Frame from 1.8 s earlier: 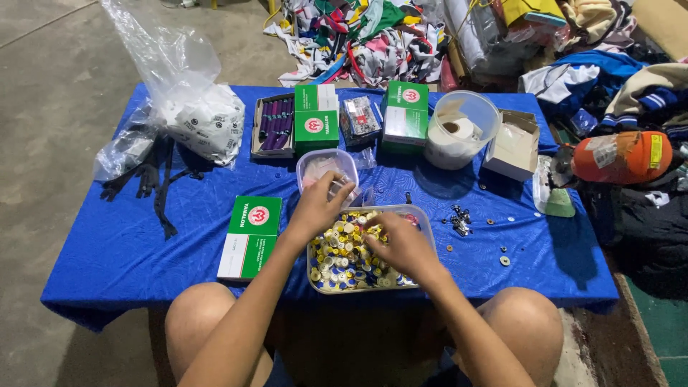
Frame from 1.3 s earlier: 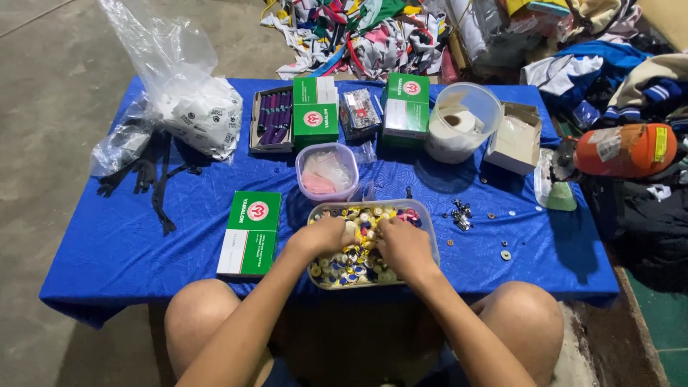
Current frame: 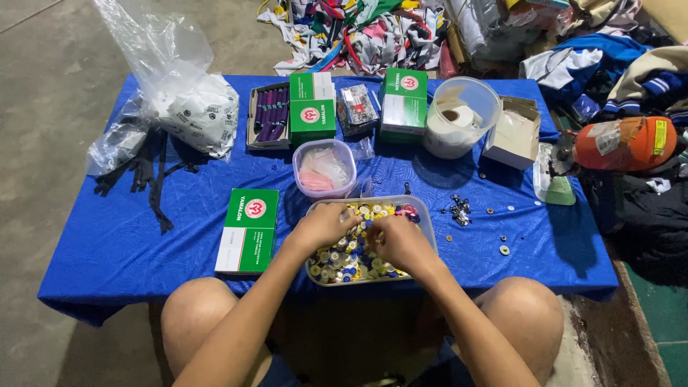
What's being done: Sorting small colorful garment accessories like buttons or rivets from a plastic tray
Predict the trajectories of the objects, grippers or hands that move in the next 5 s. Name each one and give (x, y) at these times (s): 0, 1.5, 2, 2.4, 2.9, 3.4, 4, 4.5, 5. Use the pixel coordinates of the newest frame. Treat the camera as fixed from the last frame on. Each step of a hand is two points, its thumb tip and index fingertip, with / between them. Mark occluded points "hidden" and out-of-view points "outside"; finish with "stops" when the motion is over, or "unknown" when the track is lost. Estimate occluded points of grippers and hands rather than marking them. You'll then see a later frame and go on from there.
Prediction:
small clear plastic bag: (347, 217) (346, 224) (344, 230) (342, 220) (343, 217) (343, 213) (350, 206) (354, 198) (354, 205)
blue snap button: hidden hidden hidden hidden (361, 229) (363, 224) (366, 214) (376, 210) (379, 204)
left hand: (361, 217)/(349, 218) (352, 231)/(344, 230) (341, 247)/(338, 234) (349, 236)/(346, 232) (356, 233)/(353, 225) (357, 229)/(351, 222) (366, 214)/(361, 212) (367, 195)/(369, 189) (366, 216)/(368, 199)
right hand: (373, 246)/(368, 244) (344, 260)/(343, 248) (348, 256)/(343, 250) (357, 244)/(348, 237) (360, 233)/(350, 230) (366, 234)/(359, 224) (370, 223)/(359, 220) (386, 220)/(368, 201) (390, 212)/(376, 193)

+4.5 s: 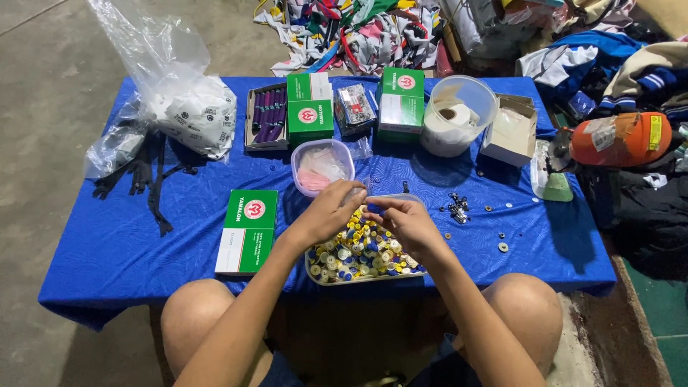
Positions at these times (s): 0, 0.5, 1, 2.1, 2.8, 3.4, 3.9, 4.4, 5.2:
small clear plastic bag: (353, 197) (352, 203) (357, 204) (352, 213) hidden hidden hidden hidden (346, 207)
blue snap button: hidden hidden hidden hidden hidden hidden hidden (356, 227) (366, 215)
left hand: (365, 193)/(367, 187) (365, 215)/(366, 197) (368, 219)/(370, 194) (358, 224)/(351, 211) (339, 237)/(346, 221) (348, 236)/(346, 225) (352, 224)/(352, 220) (354, 234)/(353, 224) (364, 217)/(364, 211)
right hand: (384, 218)/(366, 200) (389, 210)/(374, 191) (376, 207)/(368, 188) (371, 259)/(370, 250) (361, 247)/(355, 239) (366, 237)/(358, 231) (370, 234)/(362, 226) (362, 237)/(357, 229) (367, 219)/(364, 213)

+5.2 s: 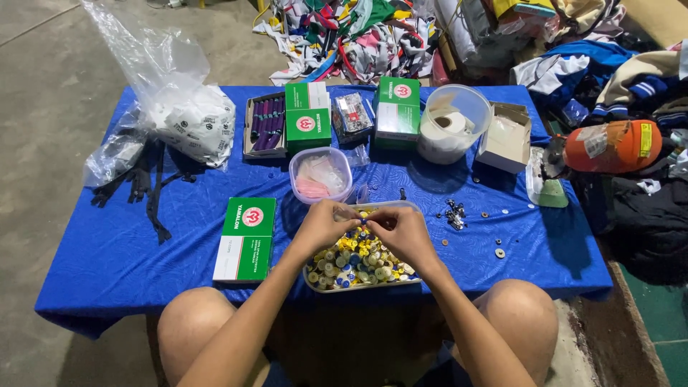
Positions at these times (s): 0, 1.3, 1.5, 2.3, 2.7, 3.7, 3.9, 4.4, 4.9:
small clear plastic bag: (344, 214) (342, 206) (344, 208) (348, 207) (342, 201) (358, 199) (359, 201) (355, 208) (342, 200)
blue snap button: (363, 221) (368, 212) (370, 214) (370, 209) (370, 199) (380, 196) (380, 196) hidden hidden
left hand: (361, 224)/(362, 218) (362, 211)/(364, 203) (363, 213)/(366, 205) (368, 209)/(373, 199) (364, 202)/(368, 192) (369, 196)/(363, 186) (374, 213)/(373, 183) (374, 221)/(373, 190) (361, 209)/(343, 204)
right hand: (364, 225)/(361, 220) (382, 222)/(366, 204) (381, 223)/(365, 204) (373, 214)/(369, 201) (374, 203)/(372, 195) (381, 199)/(381, 191) (381, 200)/(381, 192) (372, 211)/(365, 199) (371, 246)/(368, 237)

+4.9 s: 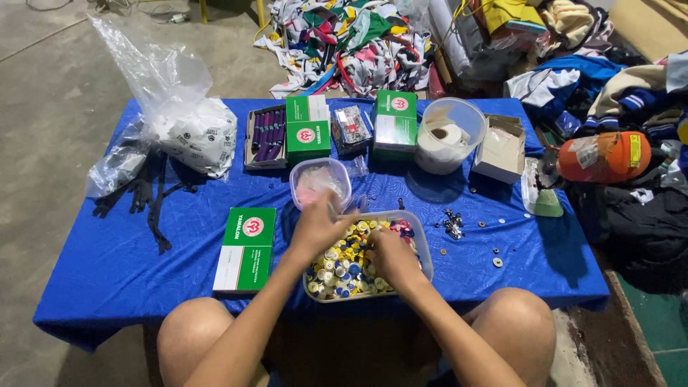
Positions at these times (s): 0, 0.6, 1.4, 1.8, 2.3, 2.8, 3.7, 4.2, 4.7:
small clear plastic bag: (342, 210) (344, 221) (346, 235) (342, 223) (342, 222) (342, 221) (359, 224) (356, 222) (352, 241)
left hand: (360, 219)/(342, 214) (342, 243)/(351, 238) (352, 244)/(350, 241) (360, 229)/(360, 227) (360, 230)/(360, 224) (361, 225)/(360, 225) (364, 240)/(364, 223) (364, 238)/(370, 213) (355, 251)/(357, 237)
right hand: (370, 255)/(368, 247) (367, 250)/(361, 247) (359, 247)/(354, 242) (364, 234)/(359, 225) (365, 233)/(358, 219) (366, 235)/(357, 223) (371, 224)/(362, 214) (372, 229)/(360, 214) (376, 246)/(367, 244)

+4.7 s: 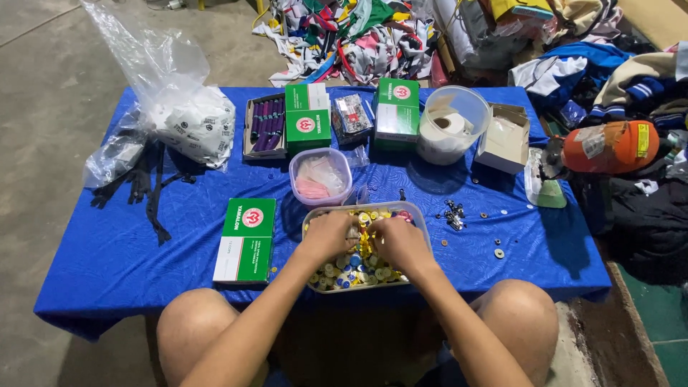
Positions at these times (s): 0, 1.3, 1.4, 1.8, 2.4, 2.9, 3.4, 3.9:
small clear plastic bag: (353, 232) (346, 212) (346, 213) (354, 219) (344, 218) (346, 223) (347, 215) (340, 210)
left hand: (355, 243)/(357, 228) (362, 219)/(366, 207) (364, 218)/(366, 207) (361, 233)/(362, 218) (351, 220)/(346, 221) (351, 227)/(347, 230) (362, 224)/(358, 224) (350, 213)/(354, 217)
right hand: (376, 237)/(368, 236) (364, 223)/(361, 213) (367, 218)/(364, 208) (366, 216)/(361, 206) (376, 220)/(372, 211) (370, 235)/(361, 228) (363, 230)/(360, 220) (373, 227)/(363, 213)

